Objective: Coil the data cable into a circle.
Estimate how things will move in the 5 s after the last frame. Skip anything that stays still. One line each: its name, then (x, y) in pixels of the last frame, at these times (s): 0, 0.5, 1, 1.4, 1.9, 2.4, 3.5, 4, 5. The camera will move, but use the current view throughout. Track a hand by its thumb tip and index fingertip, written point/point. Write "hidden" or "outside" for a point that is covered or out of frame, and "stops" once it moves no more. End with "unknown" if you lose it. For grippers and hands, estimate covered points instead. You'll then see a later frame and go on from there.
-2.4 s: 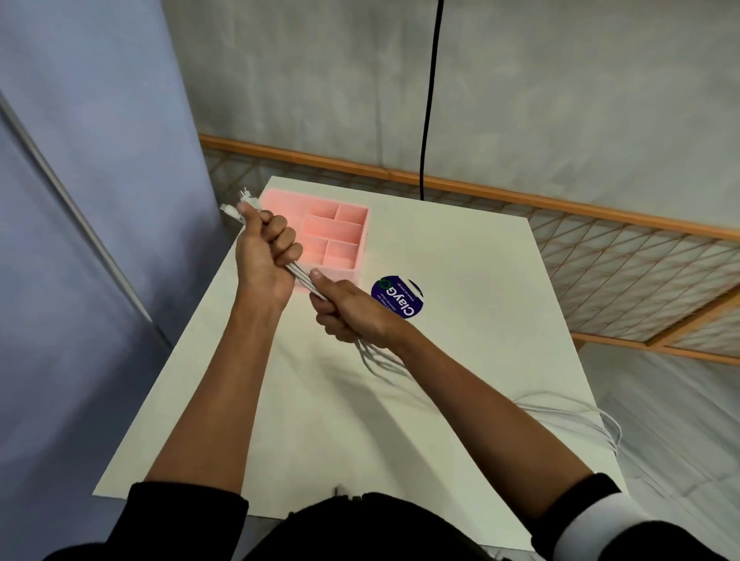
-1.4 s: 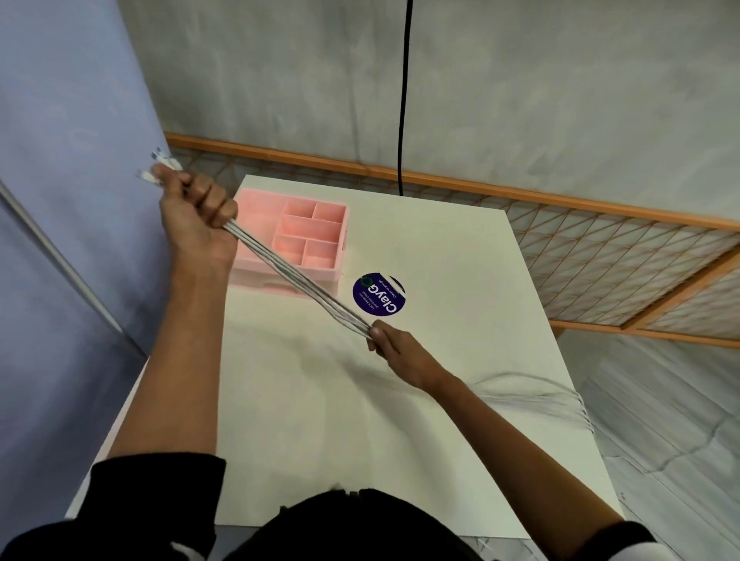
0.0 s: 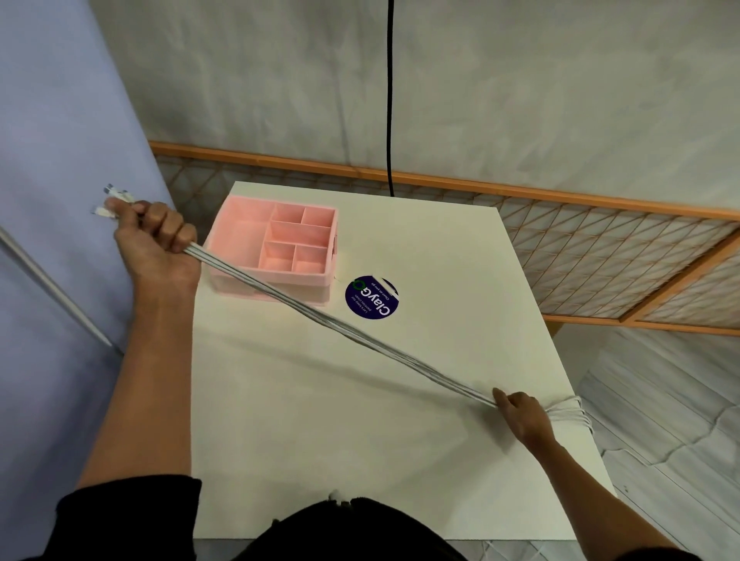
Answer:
bundle of white data cables: (387, 350) (371, 345) (322, 312) (369, 336) (378, 345) (377, 349) (443, 350) (424, 328) (408, 340)
left hand: (126, 194)/(144, 215) (175, 188)/(190, 209) (159, 173)/(168, 195) (179, 192)/(182, 213) (140, 202)/(144, 222) (126, 205)/(141, 225) (429, 319)/(419, 330) (387, 276)/(376, 287) (368, 297)/(358, 301)
right hand: (496, 390)/(511, 418) (420, 319)/(413, 339) (332, 305)/(362, 341) (380, 338)/(399, 349) (431, 364)/(444, 389) (473, 372)/(497, 402) (469, 341)/(466, 357) (499, 354)/(504, 389) (508, 363)/(531, 388)

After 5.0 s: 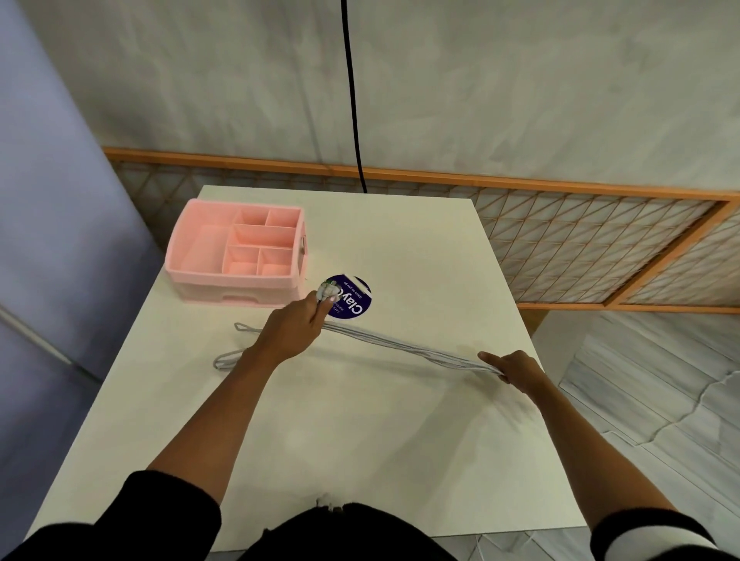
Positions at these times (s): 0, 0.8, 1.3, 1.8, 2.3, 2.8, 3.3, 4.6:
bundle of white data cables: (376, 339) (311, 400) (279, 389) (269, 354) (278, 339) (299, 322) (310, 320) (323, 326)
left hand: (330, 297)/(322, 302) (243, 197)/(243, 230) (90, 146)/(117, 182) (68, 193)/(116, 241) (195, 263)/(230, 261) (245, 331)/(254, 318) (247, 255)/(239, 271) (182, 218)/(162, 234)
right hand: (480, 355)/(503, 379) (401, 300)/(409, 318) (196, 269)/(200, 276) (238, 236)/(265, 269) (280, 205)/(300, 241) (262, 224)/(287, 249) (270, 203)/(298, 242) (309, 232)/(313, 269)

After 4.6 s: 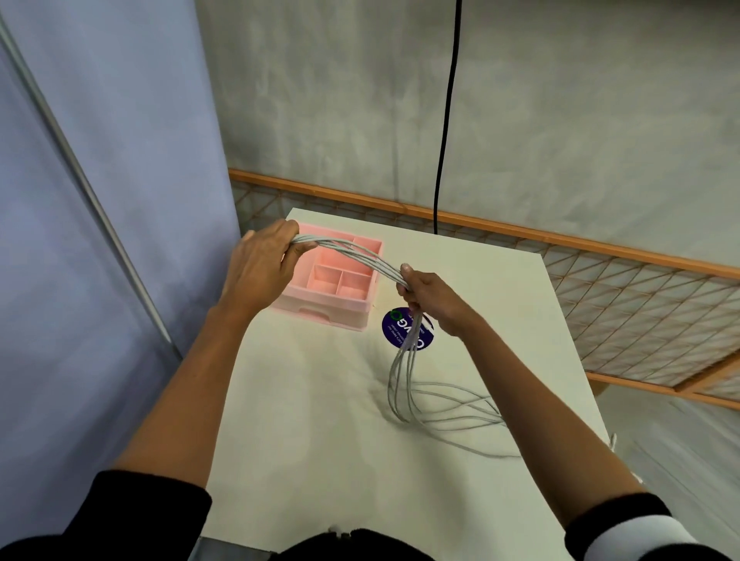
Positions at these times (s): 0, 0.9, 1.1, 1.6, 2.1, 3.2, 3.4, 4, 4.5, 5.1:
bundle of white data cables: (405, 353) (465, 368) (465, 361) (483, 346) (491, 337) (433, 342) (454, 347) (466, 349) (482, 360) (474, 364)
left hand: (307, 237)/(287, 248) (299, 222)/(282, 233) (306, 220)/(288, 232) (311, 229)/(292, 238) (326, 242)/(308, 252) (348, 226)/(322, 232) (355, 231)/(329, 236) (329, 217)/(308, 225) (322, 226)/(301, 233) (318, 206)/(296, 220)
right hand: (403, 264)/(401, 298) (416, 286)/(419, 283) (426, 276)/(429, 279) (422, 279)/(427, 291) (445, 254)/(447, 285) (417, 250)/(441, 276) (423, 266)/(444, 283) (441, 284)/(436, 302) (448, 300)/(451, 304) (449, 286)/(452, 280)

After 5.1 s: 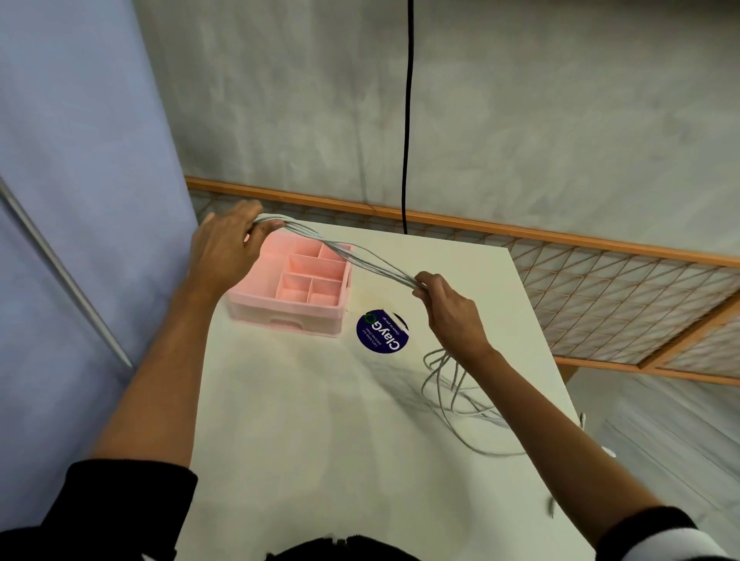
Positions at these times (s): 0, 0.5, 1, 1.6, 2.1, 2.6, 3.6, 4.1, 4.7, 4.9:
bundle of white data cables: (445, 364) (473, 360) (472, 359) (477, 351) (478, 358) (485, 360) (482, 344) (484, 356) (484, 366) (480, 349)
left hand: (277, 215)/(255, 230) (282, 221)/(262, 235) (277, 220)/(256, 234) (282, 215)/(262, 229) (278, 205)/(259, 219) (275, 213)/(259, 228) (266, 203)/(270, 233) (242, 189)/(240, 219) (255, 184)/(253, 222) (266, 193)/(253, 221)
right hand: (416, 288)/(419, 281) (436, 274)/(451, 304) (422, 290)/(411, 284) (424, 295)/(427, 303) (431, 284)/(439, 280) (449, 285)/(450, 310) (439, 266)/(440, 298) (433, 285)/(442, 303) (442, 309)/(444, 324) (451, 291)/(446, 310)

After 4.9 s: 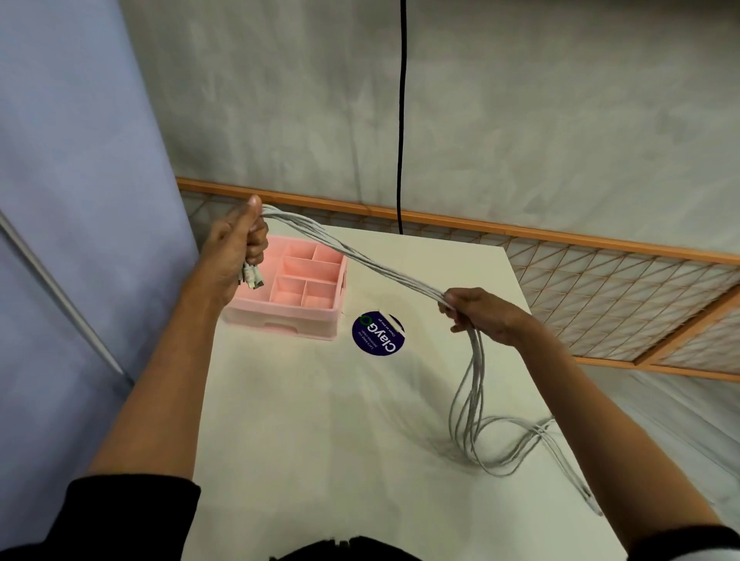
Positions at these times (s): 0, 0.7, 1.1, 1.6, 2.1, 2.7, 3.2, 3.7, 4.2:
bundle of white data cables: (476, 353) (520, 347) (524, 350) (537, 342) (471, 364) (434, 359) (373, 300) (371, 302) (371, 306)
left hand: (256, 197)/(243, 226) (294, 261)/(283, 286) (288, 295)/(283, 292) (322, 302)/(321, 314) (365, 292)/(371, 295) (368, 303)/(370, 305) (338, 282)/(342, 290) (343, 275)/(348, 274) (349, 285)/(359, 294)
right hand: (446, 293)/(441, 313) (477, 267)/(476, 294) (477, 272)/(503, 291) (493, 258)/(495, 283) (426, 307)/(430, 321) (371, 328)/(375, 340) (408, 312)/(407, 310) (393, 313)/(397, 314) (401, 288)/(424, 315)

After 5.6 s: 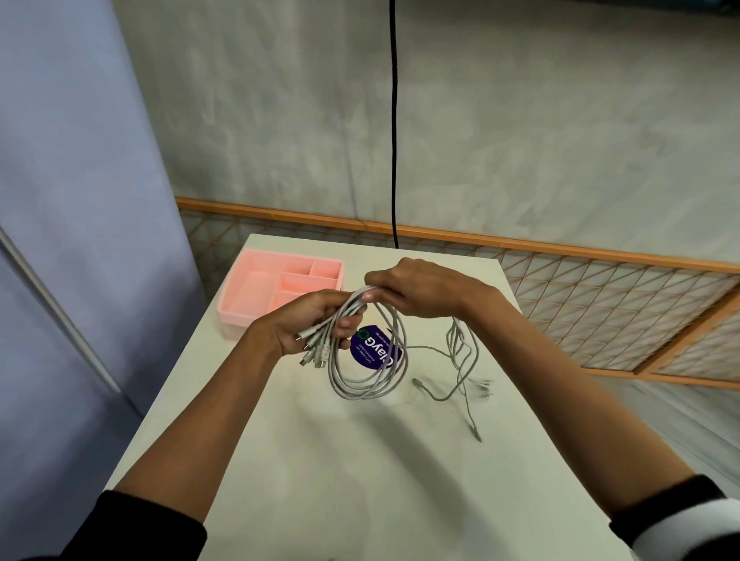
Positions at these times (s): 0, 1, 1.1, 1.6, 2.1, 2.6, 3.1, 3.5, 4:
bundle of white data cables: (393, 347) (402, 358) (401, 359) (410, 364) (391, 363) (395, 370) (396, 375) (388, 358) (393, 357)
left hand: (363, 297)/(364, 310) (354, 274)/(344, 303) (364, 286)/(339, 306) (353, 275)/(344, 308) (355, 287)/(338, 314) (358, 289)/(336, 318) (350, 281)/(338, 313) (358, 287)/(338, 315) (359, 281)/(341, 310)
right hand: (363, 291)/(380, 299) (377, 292)/(384, 305) (374, 294)/(387, 306) (384, 294)/(392, 308) (384, 299)/(389, 285) (384, 297)/(374, 277) (385, 292)/(390, 308) (388, 289)/(396, 296) (382, 298)/(396, 298)

